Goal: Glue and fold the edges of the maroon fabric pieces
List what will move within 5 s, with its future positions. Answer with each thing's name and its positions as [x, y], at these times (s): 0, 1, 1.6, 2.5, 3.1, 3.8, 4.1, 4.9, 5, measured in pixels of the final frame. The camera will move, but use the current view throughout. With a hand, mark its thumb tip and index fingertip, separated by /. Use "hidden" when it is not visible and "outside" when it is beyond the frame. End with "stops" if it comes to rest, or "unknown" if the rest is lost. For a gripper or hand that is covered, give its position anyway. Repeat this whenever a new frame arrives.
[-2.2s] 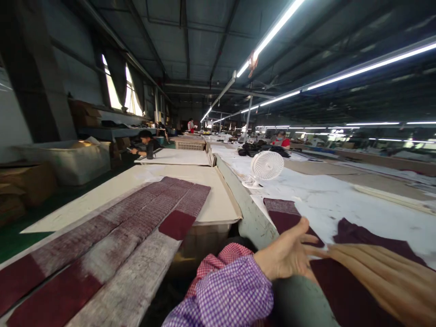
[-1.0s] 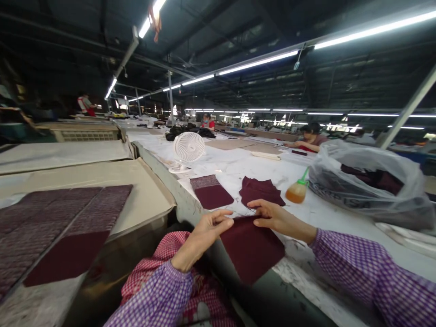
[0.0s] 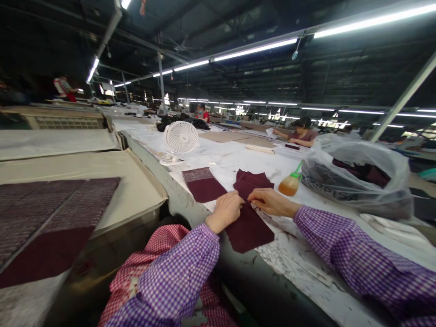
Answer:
maroon fabric piece: [249, 228] [247, 230] [239, 230] [232, 233] [243, 207] [250, 184] stops
maroon fabric piece: [204, 185] [204, 185] [204, 185] [204, 185] [204, 185] [204, 183] [157, 176] [247, 229] [247, 229]
left hand: [240, 206]/[244, 206] [239, 206]/[243, 210] [227, 209]/[229, 211] [218, 207]/[219, 212] [215, 197]/[212, 194] [193, 181]/[194, 182] [149, 173]/[147, 178] [242, 213]/[242, 216] [238, 203]/[238, 202]
right hand: [254, 201]/[250, 203] [256, 206]/[251, 206] [254, 210]/[241, 210] [243, 208]/[221, 209] [246, 192]/[248, 193] [211, 185]/[210, 185] [207, 188]/[206, 184] [248, 213]/[240, 197] [254, 216]/[244, 199]

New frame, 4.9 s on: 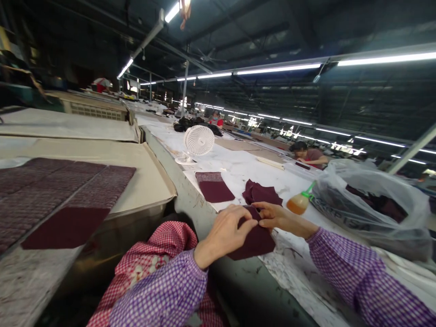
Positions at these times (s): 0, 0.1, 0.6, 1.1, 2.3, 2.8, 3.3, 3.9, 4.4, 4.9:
maroon fabric piece: [255, 238] [254, 238] [261, 246] [261, 247] [259, 245] [256, 244] [256, 246] [263, 209] [264, 197] [264, 197]
maroon fabric piece: [215, 187] [215, 187] [215, 187] [215, 187] [215, 187] [215, 187] [215, 187] [215, 187] [220, 189] [160, 166]
left hand: [254, 221]/[253, 225] [249, 211]/[248, 210] [254, 220]/[258, 221] [254, 219]/[258, 221] [240, 218]/[240, 223] [237, 218]/[234, 222] [228, 209]/[230, 215] [222, 202]/[223, 202] [212, 188]/[215, 190] [167, 169]/[166, 169]
right hand: [258, 222]/[250, 206] [264, 226]/[254, 209] [269, 216]/[263, 216] [268, 219]/[266, 221] [266, 227]/[254, 224] [259, 225]/[242, 220] [256, 222]/[234, 220] [266, 196]/[265, 196] [231, 189]/[227, 191] [218, 190]/[217, 186]

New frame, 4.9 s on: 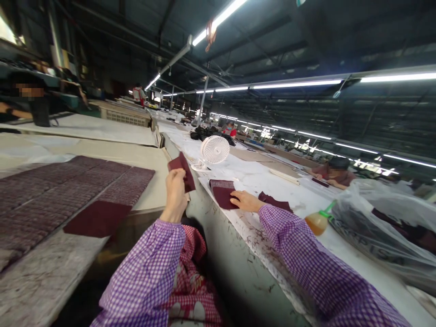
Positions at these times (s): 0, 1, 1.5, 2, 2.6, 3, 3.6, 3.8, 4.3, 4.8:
maroon fabric piece: [183, 172] [284, 269] [284, 268] [284, 269] [283, 265] [281, 265] [280, 265] [281, 265] [277, 243] [283, 221]
left hand: [189, 175]/[189, 175] [274, 237]/[276, 238] [272, 236]/[275, 241] [272, 237]/[280, 242] [260, 235]/[263, 240] [258, 235]/[256, 240] [254, 232]/[252, 240] [248, 227]/[249, 234] [238, 211]/[235, 209] [233, 202]/[232, 201]
right hand: [232, 199]/[230, 195] [288, 250]/[282, 230] [288, 237]/[282, 238] [289, 244]/[283, 244] [286, 246]/[273, 242] [283, 246]/[265, 239] [278, 243]/[256, 235] [279, 242]/[252, 235] [275, 225]/[277, 228] [277, 206]/[269, 202]

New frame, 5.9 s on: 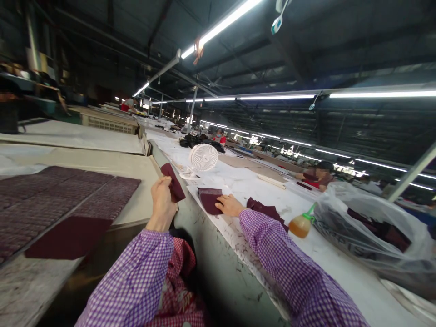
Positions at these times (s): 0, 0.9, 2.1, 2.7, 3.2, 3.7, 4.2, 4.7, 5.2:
maroon fabric piece: [173, 183] [267, 277] [270, 281] [267, 276] [266, 277] [265, 277] [274, 238] [264, 225] [266, 218]
maroon fabric piece: [211, 200] [211, 200] [211, 200] [211, 200] [211, 200] [211, 200] [211, 200] [219, 200] [185, 180]
left hand: [172, 179]/[174, 179] [258, 242]/[258, 242] [261, 245]/[262, 252] [247, 245]/[247, 250] [246, 246]/[242, 249] [233, 233]/[234, 240] [226, 214]/[226, 215] [215, 202]/[218, 203] [179, 183]/[177, 181]
right hand: [215, 205]/[214, 206] [271, 259]/[264, 236] [277, 252]/[271, 252] [275, 254]/[262, 252] [268, 255]/[249, 248] [264, 249]/[240, 245] [268, 221]/[271, 224] [252, 204]/[246, 201] [214, 204]/[213, 200]

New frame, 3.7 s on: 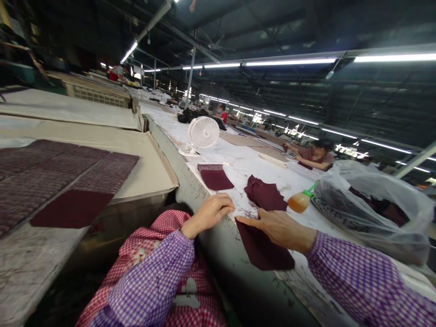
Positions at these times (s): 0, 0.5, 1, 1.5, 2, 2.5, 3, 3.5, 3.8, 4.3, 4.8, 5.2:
maroon fabric piece: [264, 246] [274, 212] [265, 200] [267, 194] stops
maroon fabric piece: [215, 177] [215, 177] [220, 176] [183, 153] [236, 196] [259, 241] [261, 241] [261, 242] [261, 242] [259, 239] stops
left hand: [234, 207]/[235, 213] [227, 190]/[226, 191] [215, 178]/[219, 179] [177, 157]/[174, 155] [230, 201]/[232, 203] [256, 212]/[258, 208] [257, 215]/[259, 218] [254, 214]/[259, 219] [253, 218]/[257, 221] [243, 211]/[244, 217] [240, 212]/[241, 216] [236, 209]/[236, 215]
right hand: [264, 222]/[240, 217] [269, 197]/[271, 200] [254, 181]/[247, 178] [215, 180]/[213, 176] [249, 180]/[238, 191] [265, 225]/[258, 205] [272, 215]/[267, 216] [269, 216]/[269, 220] [274, 222]/[266, 220] [269, 223]/[258, 221] [261, 222]/[245, 215] [258, 220]/[240, 213]

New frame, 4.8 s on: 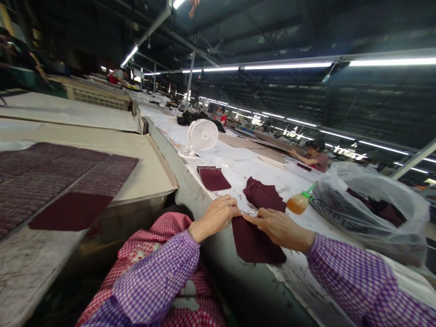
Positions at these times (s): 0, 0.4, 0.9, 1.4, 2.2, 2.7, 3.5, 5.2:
maroon fabric piece: [256, 241] [255, 241] [257, 239] [267, 201] [265, 188] [265, 188] [265, 188] hidden
maroon fabric piece: [214, 179] [214, 179] [214, 179] [214, 179] [199, 174] [210, 175] [233, 174] [261, 204]
maroon fabric piece: hidden hidden hidden hidden [213, 187] [213, 187] [220, 205] [235, 191]
left hand: [239, 214]/[240, 217] [235, 211]/[235, 216] [226, 197]/[223, 190] [220, 190]/[224, 190] [194, 168]/[196, 168] [204, 168]/[202, 171] [221, 178]/[225, 173] [225, 178]/[223, 169]
right hand: [260, 224]/[244, 217] [257, 221]/[239, 214] [251, 220]/[248, 217] [272, 187]/[271, 190] [212, 182]/[209, 179] [214, 178]/[210, 160] [242, 155]/[241, 152] [249, 175]/[250, 181]

